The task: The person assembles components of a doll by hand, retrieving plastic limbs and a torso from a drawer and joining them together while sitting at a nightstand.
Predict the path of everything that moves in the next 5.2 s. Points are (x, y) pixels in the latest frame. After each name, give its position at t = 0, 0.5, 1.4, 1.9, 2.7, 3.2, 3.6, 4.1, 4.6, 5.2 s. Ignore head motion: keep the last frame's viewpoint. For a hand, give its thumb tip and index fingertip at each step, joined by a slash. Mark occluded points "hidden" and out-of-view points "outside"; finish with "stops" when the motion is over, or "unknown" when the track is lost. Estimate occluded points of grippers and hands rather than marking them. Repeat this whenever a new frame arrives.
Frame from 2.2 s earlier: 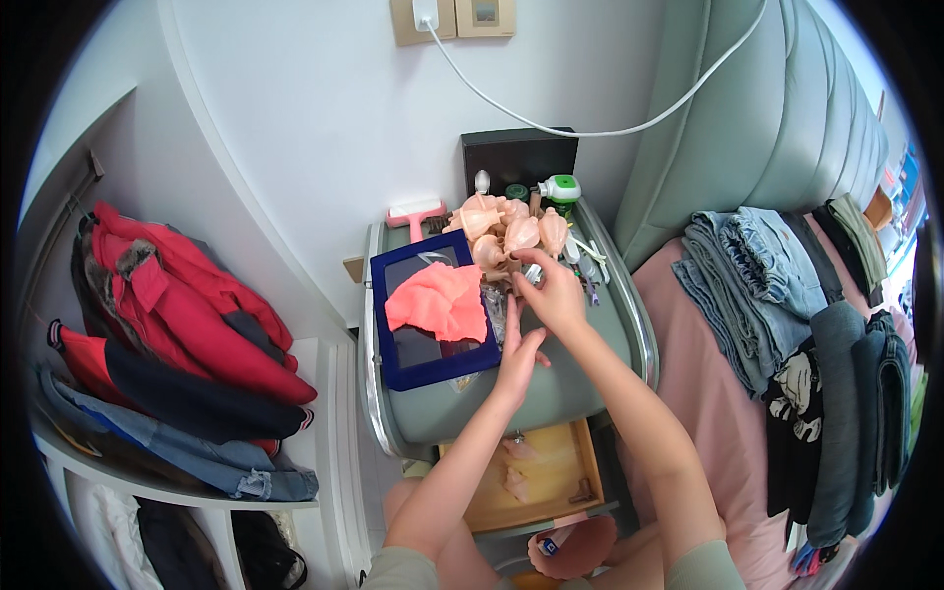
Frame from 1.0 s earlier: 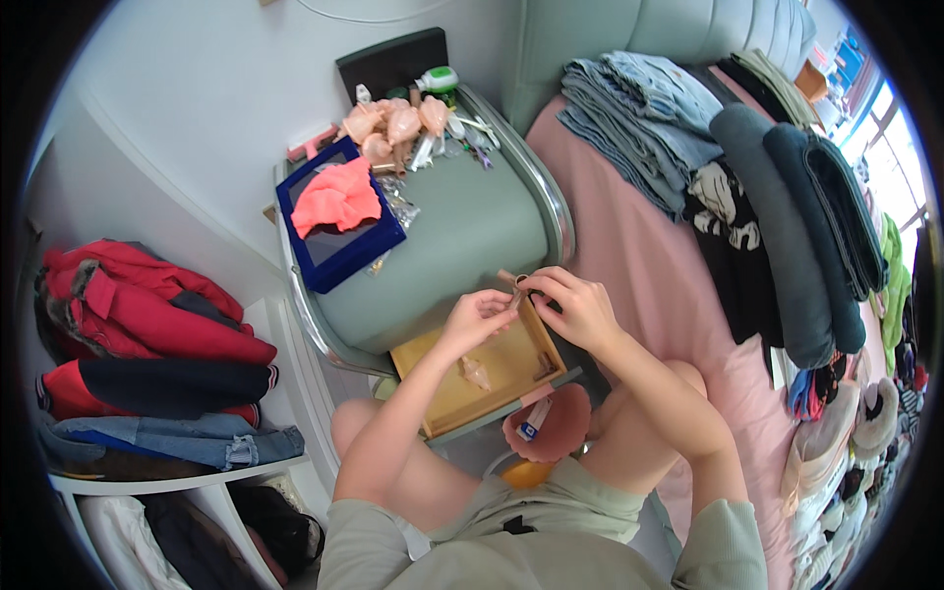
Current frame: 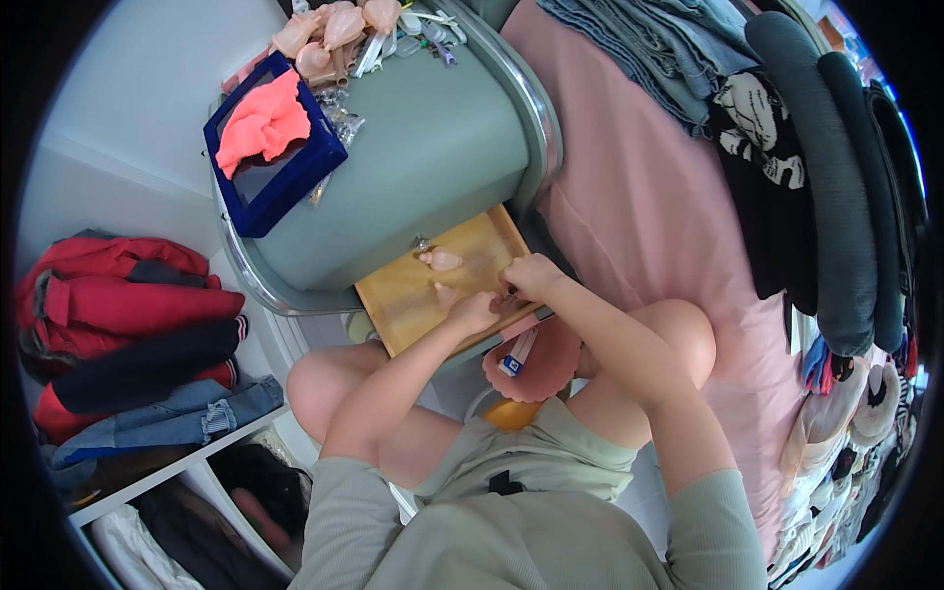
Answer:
left hand: (498, 316)/(498, 299) (503, 313)/(495, 289) (513, 311)/(509, 301) (512, 312)/(505, 298) (510, 314)/(503, 299) (501, 272)/(497, 273) (427, 201)/(437, 195) (367, 79)/(349, 65) (380, 61)/(333, 59) (380, 67)/(324, 54)
right hand: (521, 293)/(514, 287) (518, 285)/(511, 279) (528, 292)/(523, 288) (530, 289)/(524, 285) (527, 274)/(522, 268) (501, 249)/(503, 246) (454, 193)/(444, 187) (398, 82)/(386, 61) (379, 32)/(379, 11) (378, 39)/(372, 12)

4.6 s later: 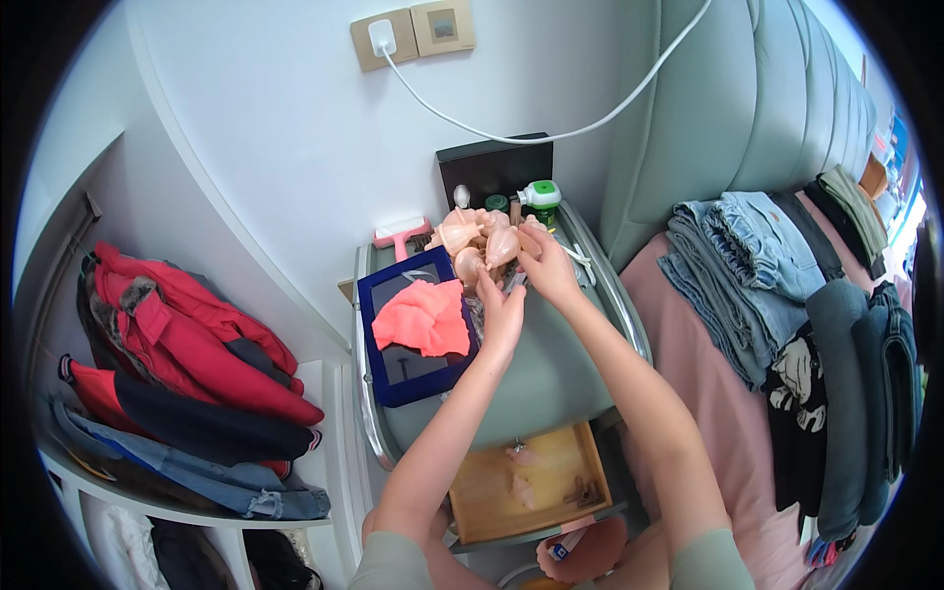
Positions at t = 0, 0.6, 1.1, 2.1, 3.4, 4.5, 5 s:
pink plastic bud-shaped piece: (501, 246) (501, 252) (548, 331) (548, 474) (529, 472) stops
left hand: (521, 287)/(478, 266) (525, 301)/(477, 267) (545, 382)/(513, 332) (525, 468)/(524, 466) (512, 466)/(517, 458) (506, 453)/(521, 443) (523, 378)/(506, 341)
right hand: (521, 253)/(523, 229) (525, 271)/(523, 240) (555, 350)/(567, 305) (556, 482)/(565, 459) (540, 478)/(544, 470) (543, 434)/(533, 425) (533, 359)/(522, 342)

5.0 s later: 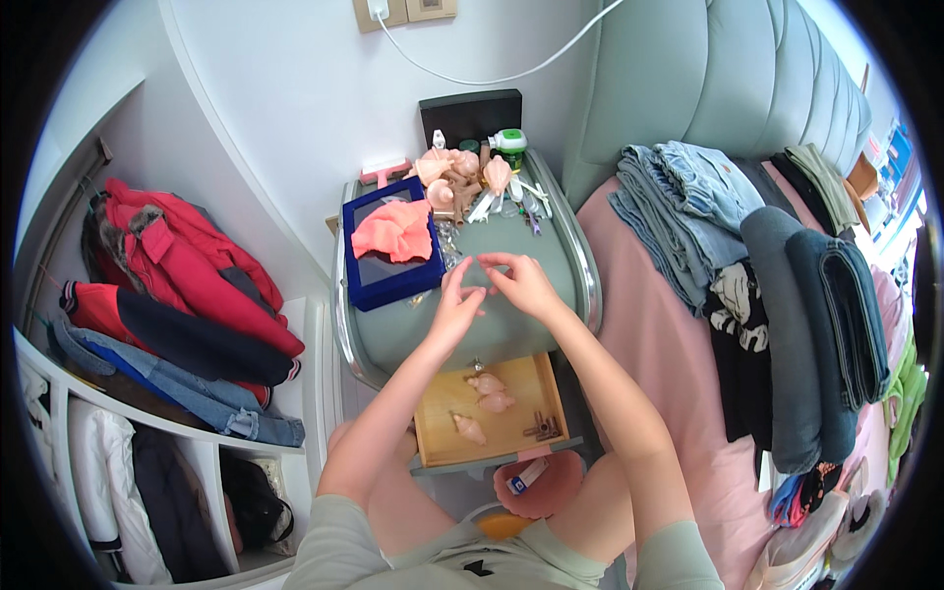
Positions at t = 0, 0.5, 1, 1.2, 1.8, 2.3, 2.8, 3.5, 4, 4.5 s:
brown branched plastic piece: (459, 211) (459, 211) (459, 212) (466, 211) (554, 265) (552, 356) (528, 410) (524, 415) stops
left hand: (482, 290)/(470, 259) (483, 244)/(452, 223) (493, 244)/(467, 219) (508, 254)/(481, 218) (580, 338)/(557, 279) (558, 417)/(555, 363) (504, 407)/(513, 399) (506, 433)/(518, 419) (508, 441)/(521, 424) (508, 444)/(520, 424)
right hand: (491, 272)/(483, 259) (477, 231)/(470, 214) (488, 232)/(473, 217) (499, 235)/(489, 216) (564, 294)/(565, 281) (564, 372)/(564, 364) (537, 416)/(534, 411) (532, 422)/(531, 416) (535, 425)/(533, 418) (536, 429)/(536, 418)

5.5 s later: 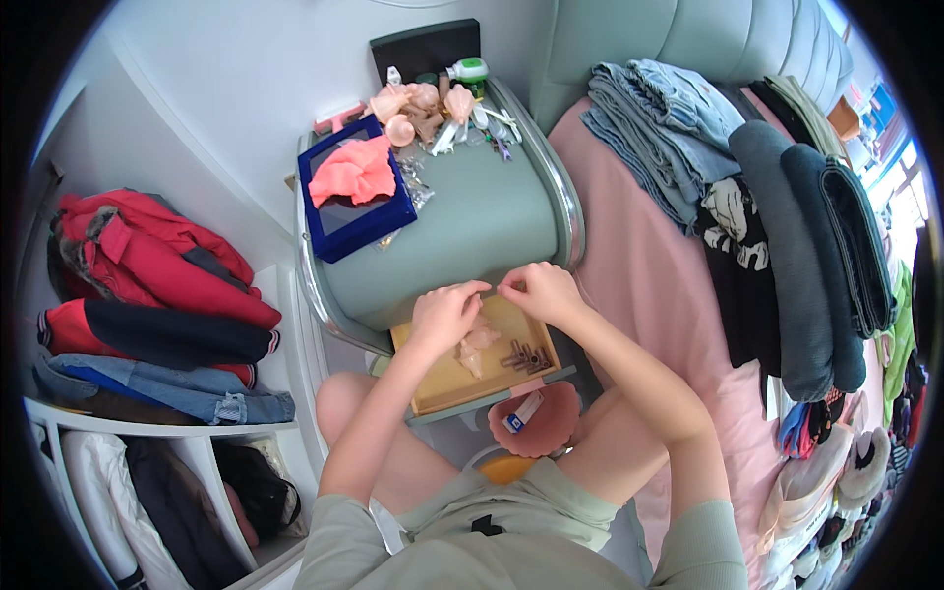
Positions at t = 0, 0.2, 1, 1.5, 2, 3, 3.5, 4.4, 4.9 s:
pink plastic bud-shaped piece: (459, 103) (459, 103) (459, 103) (457, 102) (473, 102) (497, 299) (496, 350) (464, 322) (459, 323)
pink plastic bud-shaped piece: (470, 357) (470, 357) (470, 357) (470, 357) (470, 357) (470, 357) (470, 357) (440, 324) (434, 329)
left hand: (475, 297)/(485, 289) (463, 267)/(474, 253) (471, 178)/(453, 150) (477, 150)/(455, 124) (489, 166)/(458, 131) (490, 338)/(492, 324) (489, 369)/(489, 371) (457, 337)/(460, 340) (456, 342)/(457, 343)
right hand: (508, 289)/(512, 290) (493, 256)/(494, 256) (487, 133)/(486, 117) (462, 120)/(466, 90) (480, 125)/(488, 94) (507, 314)/(506, 286) (503, 353)/(500, 338) (474, 338)/(475, 322) (477, 341)/(478, 324)

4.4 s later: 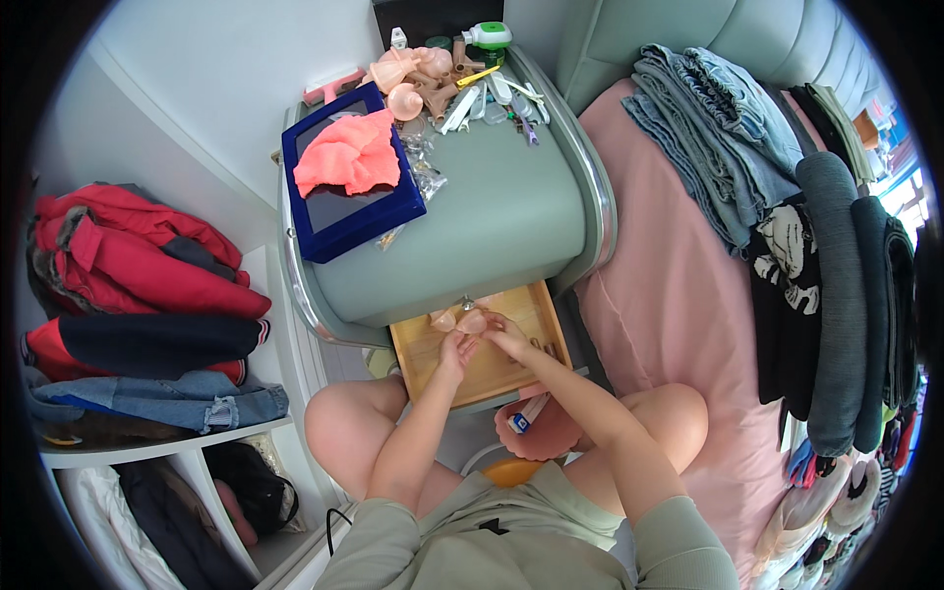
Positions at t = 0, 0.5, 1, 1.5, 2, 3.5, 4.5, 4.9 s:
brown branched plastic piece: (437, 97) (437, 97) (437, 97) (437, 97) (437, 97) (505, 130) (516, 331) (511, 339)
left hand: (460, 329)/(463, 332) (459, 334)/(460, 334) (465, 322)/(451, 309) (449, 270)/(457, 247) (474, 169)/(454, 142) (502, 169)/(479, 139) (518, 347)/(512, 333) (503, 353)/(503, 343)
right hand: (480, 333)/(481, 314) (483, 337)/(483, 317) (483, 336)/(474, 319) (498, 282)/(481, 249) (480, 160)/(471, 130) (529, 147)/(532, 145) (537, 341)/(542, 333) (529, 350)/(528, 345)

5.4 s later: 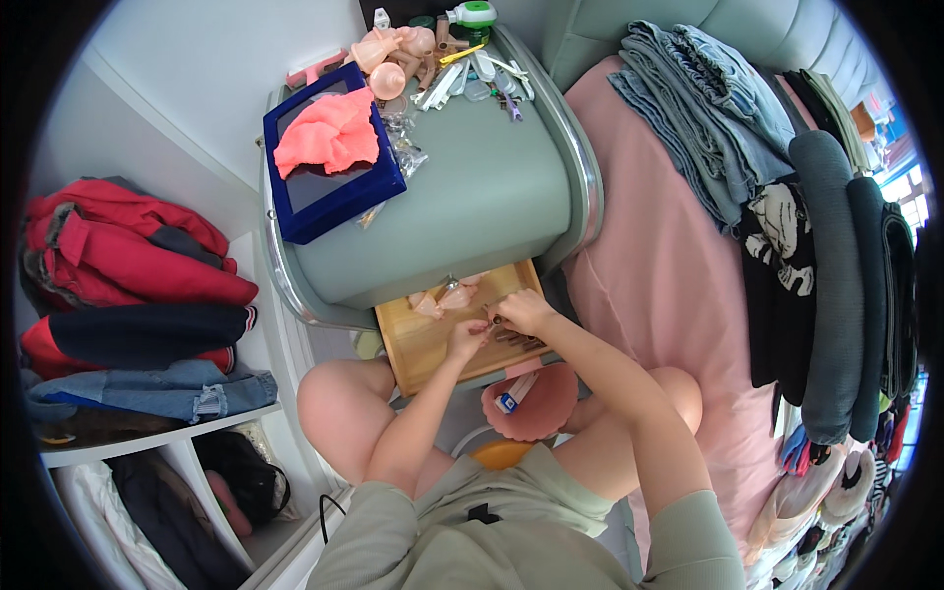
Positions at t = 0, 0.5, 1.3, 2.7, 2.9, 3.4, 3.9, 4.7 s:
pink plastic bud-shaped piece: (386, 80) (386, 80) (386, 80) (386, 80) (386, 80) (386, 80) (385, 81) (434, 87)
left hand: (486, 332)/(487, 324) (486, 333)/(490, 323) (490, 336)/(494, 324) (475, 270)/(489, 255) (468, 229)/(483, 208) (428, 109)/(413, 87) (416, 80)/(382, 78) (445, 91)/(408, 84)
right hand: (506, 324)/(500, 318) (506, 324)/(498, 317) (513, 332)/(504, 322) (512, 260)/(498, 246) (497, 219)/(483, 199) (437, 127)/(427, 109) (406, 92)/(402, 78) (467, 93)/(469, 91)

